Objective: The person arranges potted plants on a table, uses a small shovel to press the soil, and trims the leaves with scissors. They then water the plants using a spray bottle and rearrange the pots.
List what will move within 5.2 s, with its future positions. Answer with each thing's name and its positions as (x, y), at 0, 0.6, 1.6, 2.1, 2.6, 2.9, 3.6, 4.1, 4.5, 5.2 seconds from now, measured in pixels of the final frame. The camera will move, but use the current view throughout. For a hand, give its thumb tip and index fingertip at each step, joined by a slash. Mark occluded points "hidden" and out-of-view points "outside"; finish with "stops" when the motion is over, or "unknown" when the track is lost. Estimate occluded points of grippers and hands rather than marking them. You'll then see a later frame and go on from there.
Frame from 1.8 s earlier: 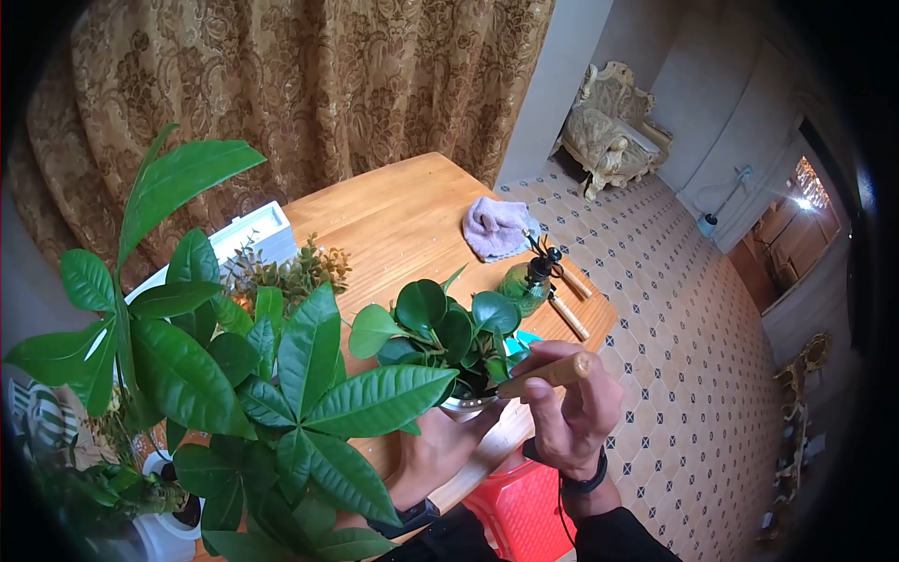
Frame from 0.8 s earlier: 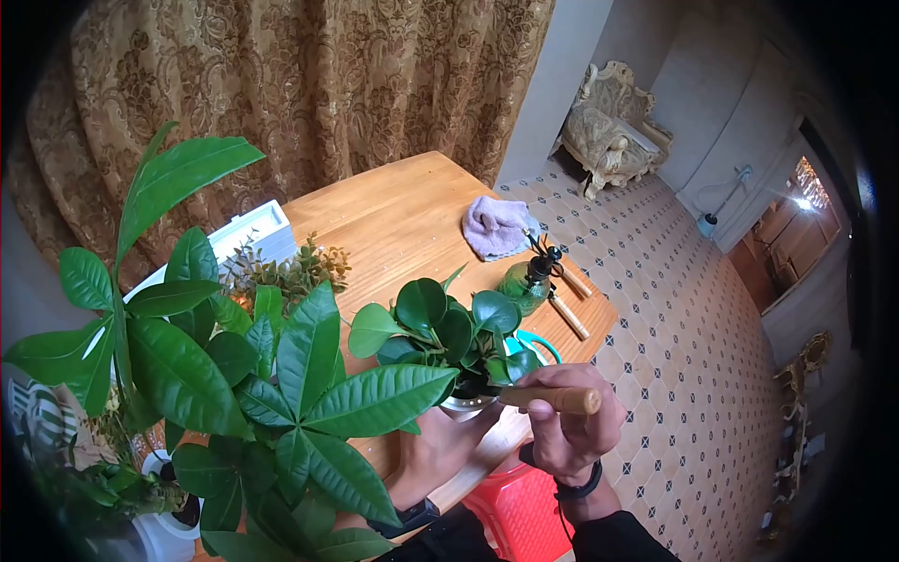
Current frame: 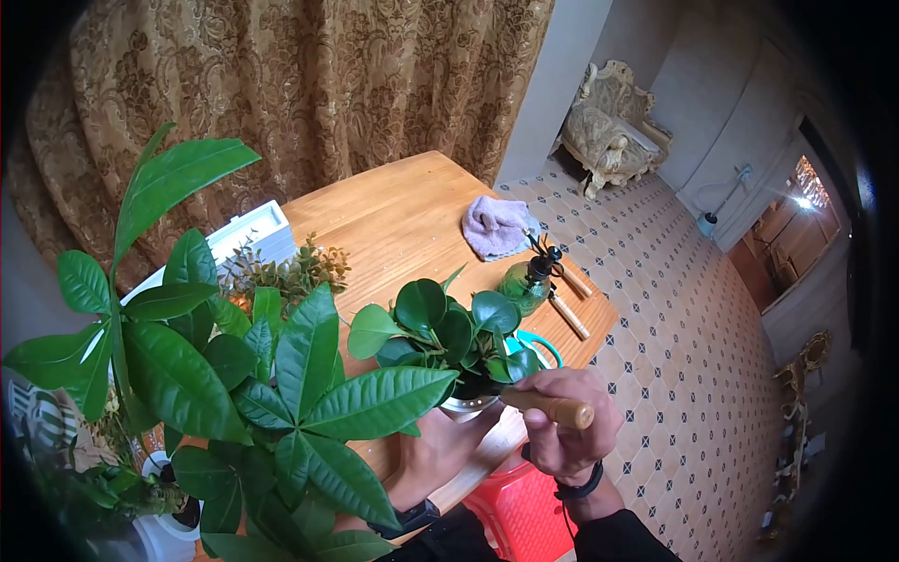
small round-leaved plant in white pot: (452, 351) (454, 352) (454, 351) (453, 353) (452, 353) (451, 353) (454, 351) (457, 345) (446, 406) (477, 377)
small shovel with wooden handle: (524, 400) (522, 400) (520, 404) (579, 430) (604, 432) (553, 410) (528, 401) (548, 417) (569, 407) (600, 434)
left hand: (483, 409)/(477, 388) (482, 409)/(478, 390) (491, 407)/(481, 385) (490, 410)/(478, 384) (493, 406)/(477, 378) (495, 409)/(483, 385) (486, 405)/(476, 383) (455, 424)/(436, 401) (380, 457)/(344, 441) (479, 414)/(434, 395)
right hand: (508, 410)/(543, 388) (505, 412)/(537, 387) (500, 420)/(534, 393) (609, 474)/(625, 419) (648, 483)/(661, 424) (572, 433)/(588, 390) (517, 410)/(541, 380) (578, 443)/(580, 404) (620, 423)/(610, 389) (655, 458)/(643, 419)

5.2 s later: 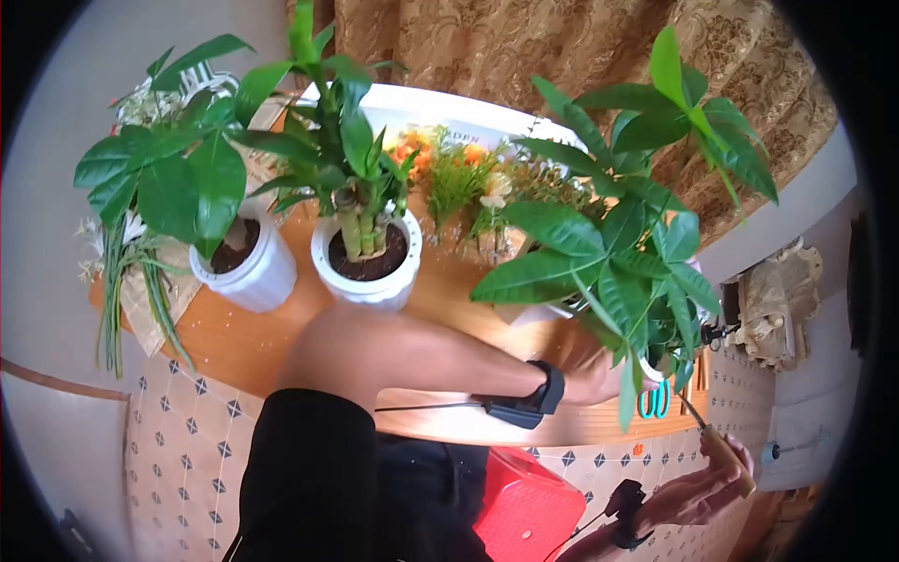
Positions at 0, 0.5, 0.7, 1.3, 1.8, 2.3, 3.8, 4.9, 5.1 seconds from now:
small round-leaved plant in white pot: (657, 358) (660, 345) (667, 339) (661, 324) (656, 330) (648, 333) (650, 341) stops
small shovel with wooden handle: (714, 441) (708, 416) (705, 402) (700, 389) (703, 390) (703, 394) (722, 382) (705, 399) (707, 393)
left hand: (636, 385)/(619, 350) (652, 393)/(653, 334) (657, 386)/(662, 332) (659, 387)/(662, 362) (652, 386)/(656, 358) (635, 383)/(644, 361) (647, 397)/(650, 376) stops
right hand: (736, 473)/(735, 451) (731, 444)/(734, 426) (722, 417)/(725, 408) (699, 395)/(716, 391) (708, 395)/(721, 394) (708, 403)/(719, 400) (720, 387)/(738, 379) (688, 403)/(715, 398) (693, 397)/(717, 392)

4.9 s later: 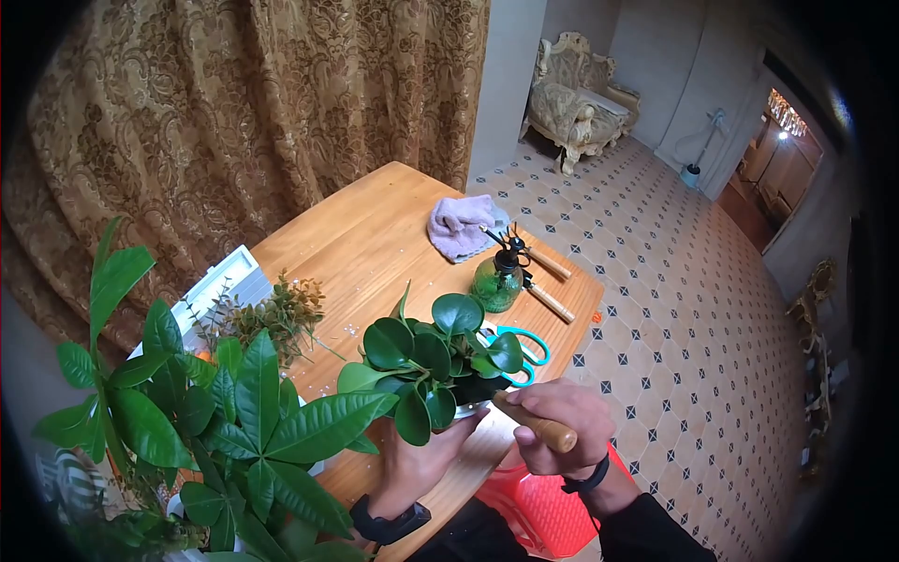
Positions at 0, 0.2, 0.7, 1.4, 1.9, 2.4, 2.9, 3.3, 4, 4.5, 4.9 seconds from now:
small shovel with wooden handle: (514, 409) (508, 405) (511, 405) (508, 402) (515, 401) (519, 401) (514, 401) (549, 391) (597, 396) (617, 358) (616, 363)
left hand: (481, 412)/(468, 400) (482, 411)/(470, 400) (480, 411)/(468, 400) (482, 412)/(470, 399) (482, 412)/(470, 400) (483, 413)/(471, 395) (481, 413)/(471, 396) (479, 415)/(467, 393) (489, 418)/(463, 377) (478, 428)/(449, 378) (492, 423)/(460, 380)
right hand: (501, 426)/(522, 404) (498, 420)/(517, 397) (497, 421)/(521, 395) (499, 416)/(517, 390) (512, 412)/(531, 389) (523, 405)/(540, 380) (516, 405)/(536, 382) (563, 391)/(580, 370) (642, 410)/(644, 380) (665, 368)/(662, 333) (669, 377)/(666, 335)

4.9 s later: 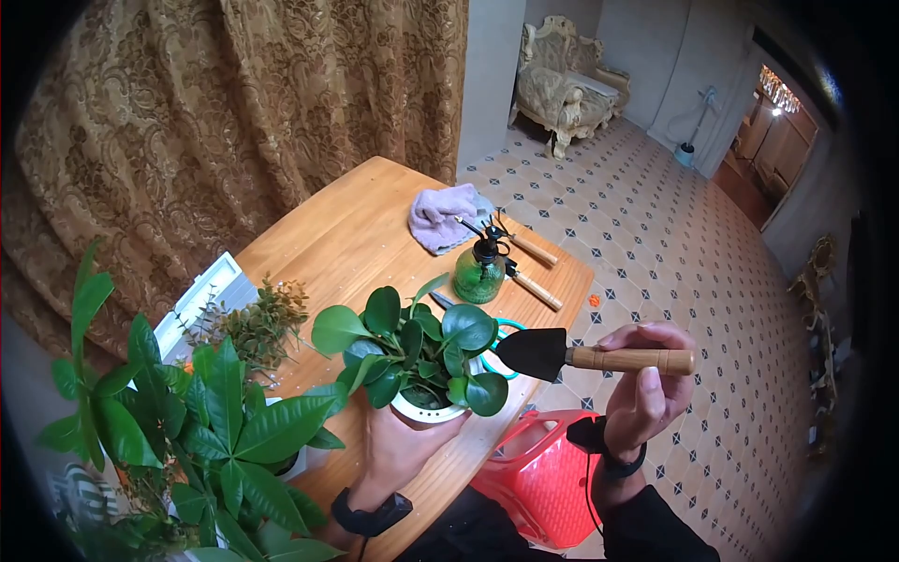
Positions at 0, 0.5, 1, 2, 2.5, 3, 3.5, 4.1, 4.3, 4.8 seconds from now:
small shovel with wooden handle: (591, 357) (612, 342) (610, 342) (476, 447) (462, 449) (479, 459) (472, 454) (448, 450) (445, 450) (437, 450)
left hand: (470, 419)/(436, 375) (451, 427)/(421, 373) (449, 429)/(423, 374) (468, 419)/(444, 394) (468, 416)/(442, 395) (465, 415)/(445, 392) (459, 410)/(440, 391) (459, 411)/(441, 394) (453, 411)/(440, 395) (438, 407)/(437, 395)
right hand: (650, 372)/(648, 324) (665, 354)/(666, 326) (656, 354)/(658, 330) (473, 482)/(507, 461) (454, 488)/(482, 474) (472, 495)/(501, 474) (485, 485)/(485, 470) (469, 510)/(451, 488) (466, 508)/(447, 489) (459, 504)/(442, 489)

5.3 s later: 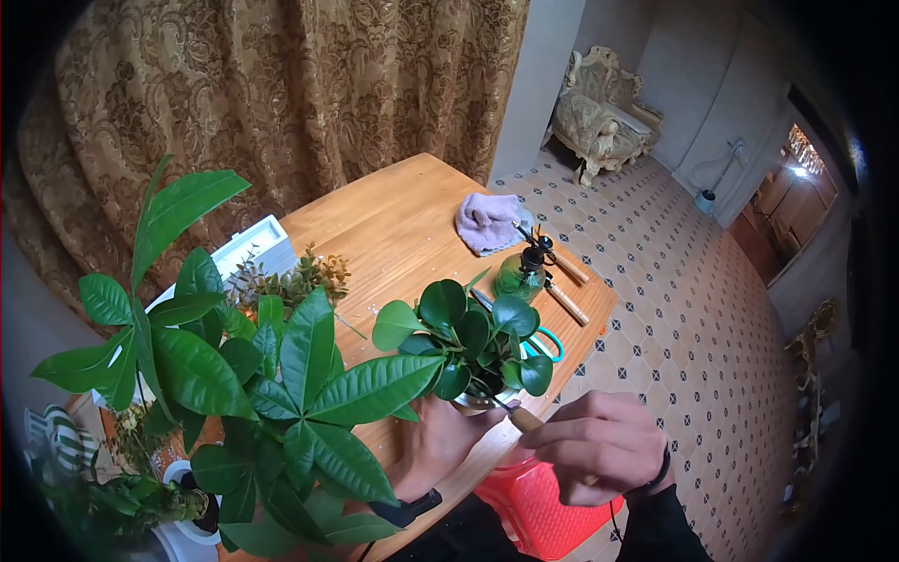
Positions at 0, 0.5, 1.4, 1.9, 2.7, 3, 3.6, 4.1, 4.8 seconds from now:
small shovel with wooden handle: (527, 421) (542, 426) (523, 442) (598, 416) (579, 281) (563, 281) stops
left hand: (482, 396)/(478, 377) (504, 401)/(493, 374) (507, 404)/(488, 378) (512, 408)/(494, 374) (493, 415)/(472, 369) stops
right hand: (548, 468)/(542, 446) (540, 458)/(570, 441) (515, 491)/(548, 466) (618, 462)/(646, 428) (604, 294)/(602, 292) (584, 297)/(586, 292) (579, 339)/(585, 328) (542, 363)/(553, 340) (566, 355)/(547, 347)

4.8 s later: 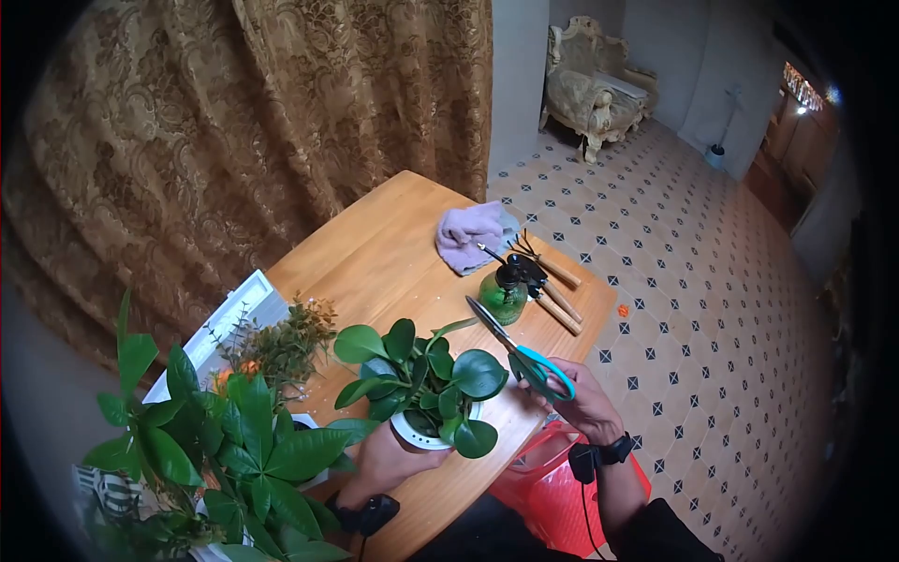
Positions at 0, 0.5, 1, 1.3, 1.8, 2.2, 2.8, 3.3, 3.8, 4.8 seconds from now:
teal-handled scissors: (518, 354) (522, 365) (523, 384) (520, 383) (546, 380) (526, 396) (531, 399) (539, 423) (512, 447) (573, 401)
left hand: (458, 455)/(440, 405) (450, 461)/(439, 409) (447, 459)/(437, 413) (448, 464)/(433, 405) (459, 453)/(442, 405) (461, 446)/(439, 405) (461, 449)/(437, 404) (465, 432)/(448, 403) (475, 436)/(454, 412) (465, 455)/(443, 405)
right hand: (544, 380)/(527, 370) (550, 392)/(535, 372) (551, 410)/(534, 389) (546, 408)/(533, 389) (556, 418)/(554, 392) (541, 434)/(554, 400) (549, 427)/(560, 398) (539, 458)/(559, 424) (503, 478)/(534, 453) (575, 427)/(578, 409)

